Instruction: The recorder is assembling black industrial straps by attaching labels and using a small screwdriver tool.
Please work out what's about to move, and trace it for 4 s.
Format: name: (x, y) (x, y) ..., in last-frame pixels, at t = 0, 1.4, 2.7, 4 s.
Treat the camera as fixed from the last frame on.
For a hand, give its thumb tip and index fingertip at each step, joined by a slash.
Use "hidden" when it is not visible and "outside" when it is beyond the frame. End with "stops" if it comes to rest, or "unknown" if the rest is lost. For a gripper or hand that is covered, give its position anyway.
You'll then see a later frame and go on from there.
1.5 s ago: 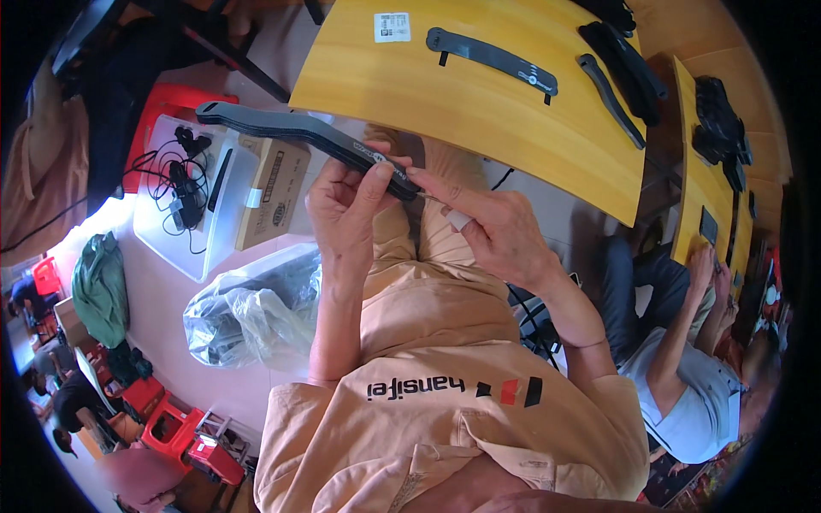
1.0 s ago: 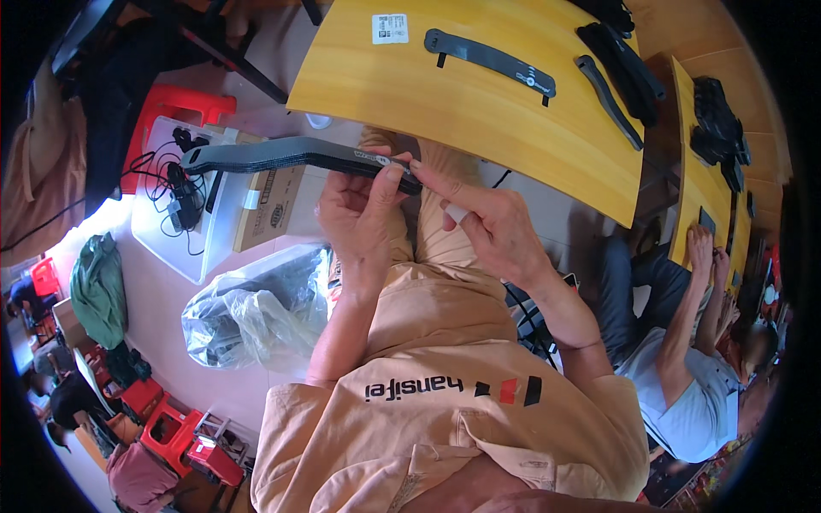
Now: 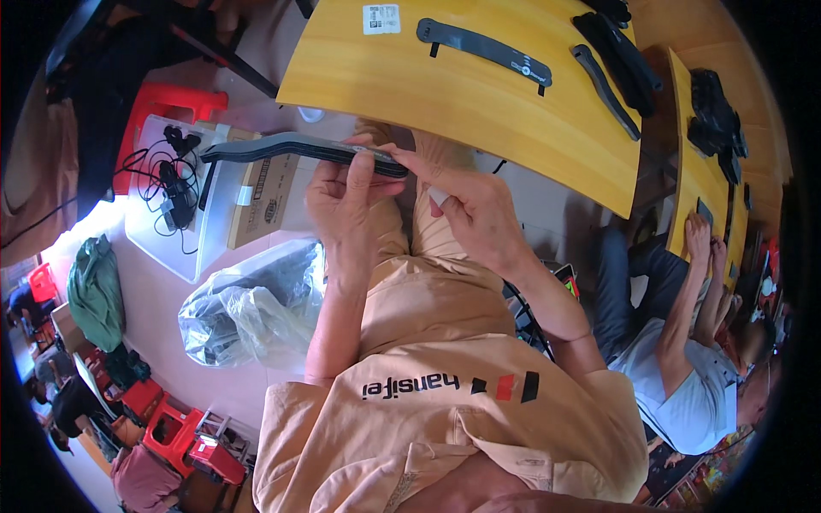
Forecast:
bundle of black straps: (305, 146) (349, 118) (329, 116) (434, 185)
small orange-handled screwdriver: hidden (425, 190) (415, 176) (464, 264)
left hand: (368, 153)/(370, 142) (395, 162)/(407, 177) (394, 164)/(401, 178) (426, 275)/(417, 293)
right hand: (442, 198)/(405, 154) (440, 203)/(409, 166) (427, 196)/(402, 160) (449, 280)/(461, 276)

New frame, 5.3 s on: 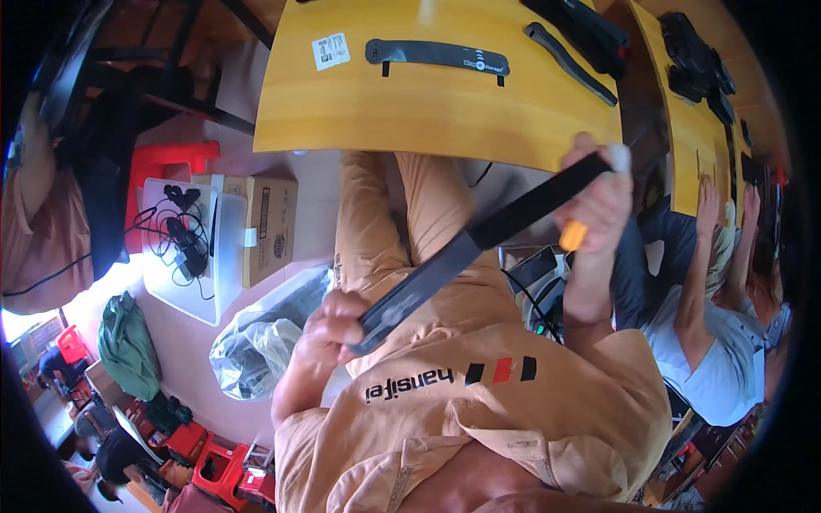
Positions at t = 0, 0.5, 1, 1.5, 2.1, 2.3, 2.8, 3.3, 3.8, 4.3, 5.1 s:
bundle of black straps: (417, 286) (278, 240) (295, 91) (287, 93) stops
small orange-handled screwdriver: (576, 230) (670, 210) (641, 176) (615, 180) (566, 124) (551, 100) (543, 86) stops
black strap with white logo: (532, 205) (681, 167) (562, 124) (522, 167) (462, 122) (448, 92) (447, 70) stops
left hand: (349, 330)/(345, 346) (242, 313)/(257, 329) (302, 132)/(317, 163) (481, 142)/(473, 112) (394, 124)/(395, 122) (379, 95)/(378, 87) (373, 66)/(370, 61) stops
right hand: (595, 145)/(592, 161) (721, 162)/(713, 180) (623, 174)/(621, 161) (576, 190)/(570, 173) (535, 131)/(534, 127) (524, 106)/(523, 103) (518, 86)/(514, 82) (517, 86)/(520, 81) stops

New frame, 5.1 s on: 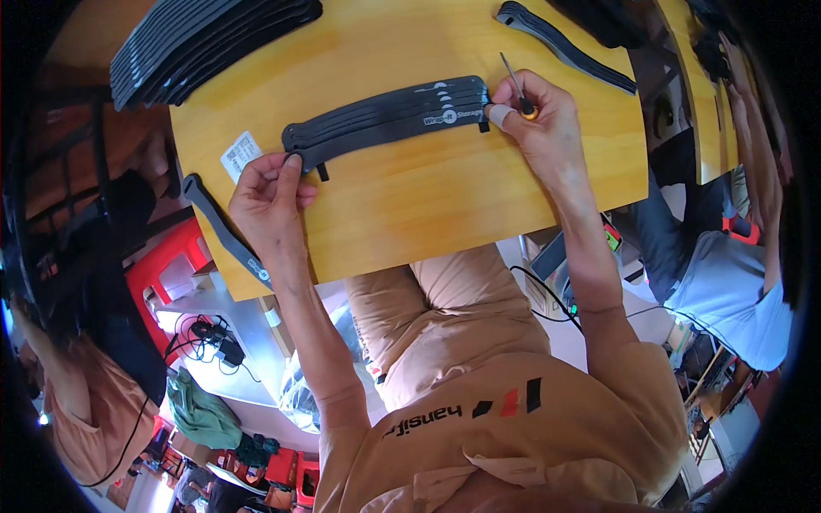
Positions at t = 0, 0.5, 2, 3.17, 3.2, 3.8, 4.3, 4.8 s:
bundle of black straps: (223, 231) (223, 231) (223, 231) (223, 231) (223, 231) (223, 231) (229, 219) (268, 289)
small orange-handled screwdriver: (523, 101) (520, 102) (492, 84) (527, 84) (529, 83) (532, 84) (542, 78) (560, 127)
left hand: (293, 159)/(288, 157) (291, 159)/(286, 157) (291, 145)/(287, 146) (461, 142)/(411, 80) (466, 142)/(417, 80) (521, 142)/(489, 76) (273, 254)/(230, 252) (289, 316)/(286, 303)
right hand: (494, 110)/(500, 105) (494, 110)/(498, 107) (485, 96)/(486, 95) (536, 101)/(545, 95) (537, 101)/(546, 95) (540, 101)/(545, 95) (548, 98)/(550, 88) (536, 129)/(532, 114)

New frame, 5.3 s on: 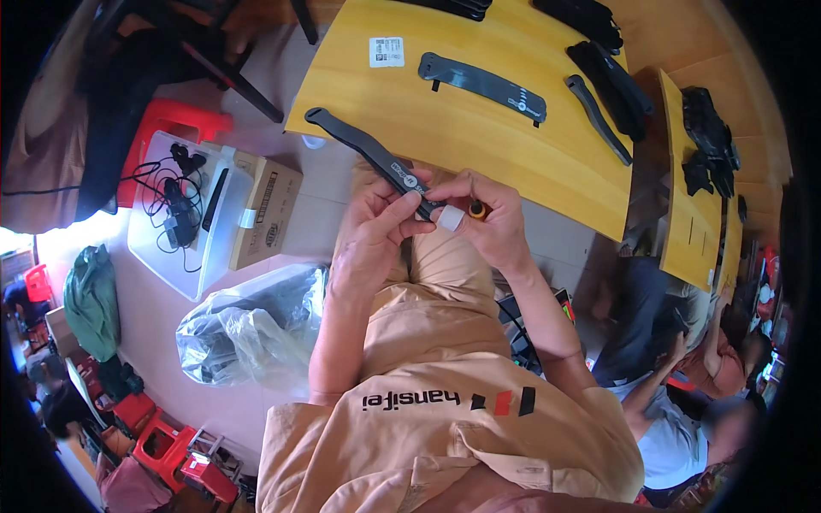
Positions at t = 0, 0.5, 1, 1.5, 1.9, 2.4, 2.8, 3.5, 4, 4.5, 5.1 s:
bundle of black straps: (373, 153) (324, 159) (323, 155) (313, 156) (311, 165) (312, 157) (325, 148) (335, 140) (340, 139) (337, 132) (346, 140)
small orange-handled screwdriver: (476, 208) (433, 211) (436, 217) (435, 213) (437, 211) (439, 202) (439, 205) (440, 210) (436, 208) hidden hidden
left hand: (409, 186)/(419, 174) (357, 182)/(378, 169) (381, 185)/(385, 170) (394, 189)/(386, 167) (409, 190)/(395, 171) (403, 181)/(390, 162) (406, 176)/(399, 163) (415, 197)/(417, 212) (415, 190)/(417, 211) stops
right hand: (438, 210)/(432, 194) (445, 225)/(419, 176) (453, 232)/(419, 184) (463, 231)/(420, 190) (451, 224)/(421, 186) (444, 212)/(420, 173) (451, 214)/(424, 174) (451, 227)/(424, 186) (465, 227)/(429, 182) (442, 221)/(419, 183) (462, 226)/(426, 177)

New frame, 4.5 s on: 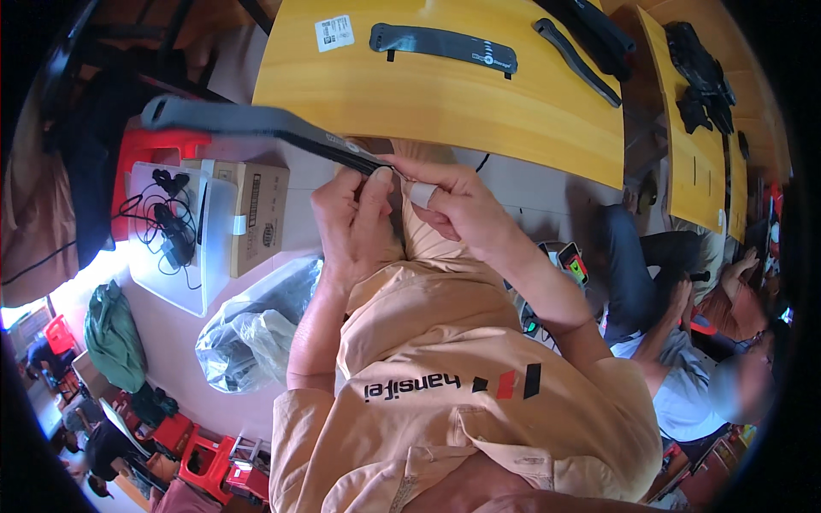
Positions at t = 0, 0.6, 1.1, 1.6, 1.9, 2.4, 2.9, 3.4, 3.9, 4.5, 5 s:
bundle of black straps: (290, 127) (300, 132) (303, 126) (320, 125) (306, 122) (325, 127) (375, 138) (406, 162) (410, 157) (392, 159) (430, 216)
small orange-handled screwdriver: hidden hidden (409, 180) (423, 195) (430, 203) (443, 216) (435, 203) (444, 200) (455, 198) (459, 229) (470, 239)
left hand: (382, 171)/(380, 188) (375, 169)/(384, 191) (378, 166)/(385, 192) (386, 168)/(388, 195) (375, 165)/(379, 193) (375, 171)/(376, 195) (382, 212)/(382, 235) (404, 252)/(408, 271) (408, 216)/(400, 252) (412, 221)/(420, 248) (425, 274)/(427, 295)
right hand: (415, 197)/(383, 161) (440, 198)/(390, 154) (422, 195)/(385, 163) (438, 204)/(397, 159) (427, 196)/(388, 150) (430, 206)/(385, 173) (408, 218)/(415, 211) (431, 264)/(439, 261) (435, 233)/(449, 243) (428, 249)/(448, 244) (454, 266)/(467, 274)

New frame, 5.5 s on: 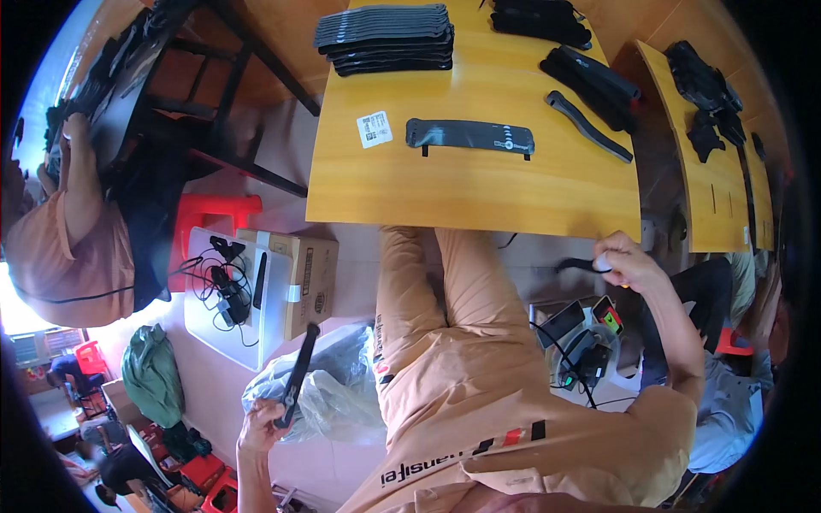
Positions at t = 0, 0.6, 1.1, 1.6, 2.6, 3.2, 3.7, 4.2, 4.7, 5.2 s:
bundle of black straps: (299, 372) (327, 176) (341, 159) (328, 183) (325, 171) stops
small orange-handled screwdriver: (527, 308) (560, 303) (577, 285) (574, 282) (557, 282) (568, 214) (561, 163) stops
black strap with white logo: (576, 264) (523, 284) (531, 284) (525, 291) (494, 297) (468, 225) (472, 165) (468, 154) stops
left hand: (286, 413)/(292, 422) (348, 205)/(353, 233) (365, 197)/(368, 226) (354, 210)/(355, 236) (471, 261)/(472, 244) (415, 228)/(418, 226) (402, 165)/(406, 163) (407, 150)/(404, 148) stops
right hand: (597, 257)/(604, 266) (569, 301)/(569, 288) (566, 288)/(564, 278) (559, 289)/(561, 280) (532, 299)/(526, 286) (545, 223)/(542, 221) (538, 170)/(535, 165) (533, 163)/(533, 158) stops

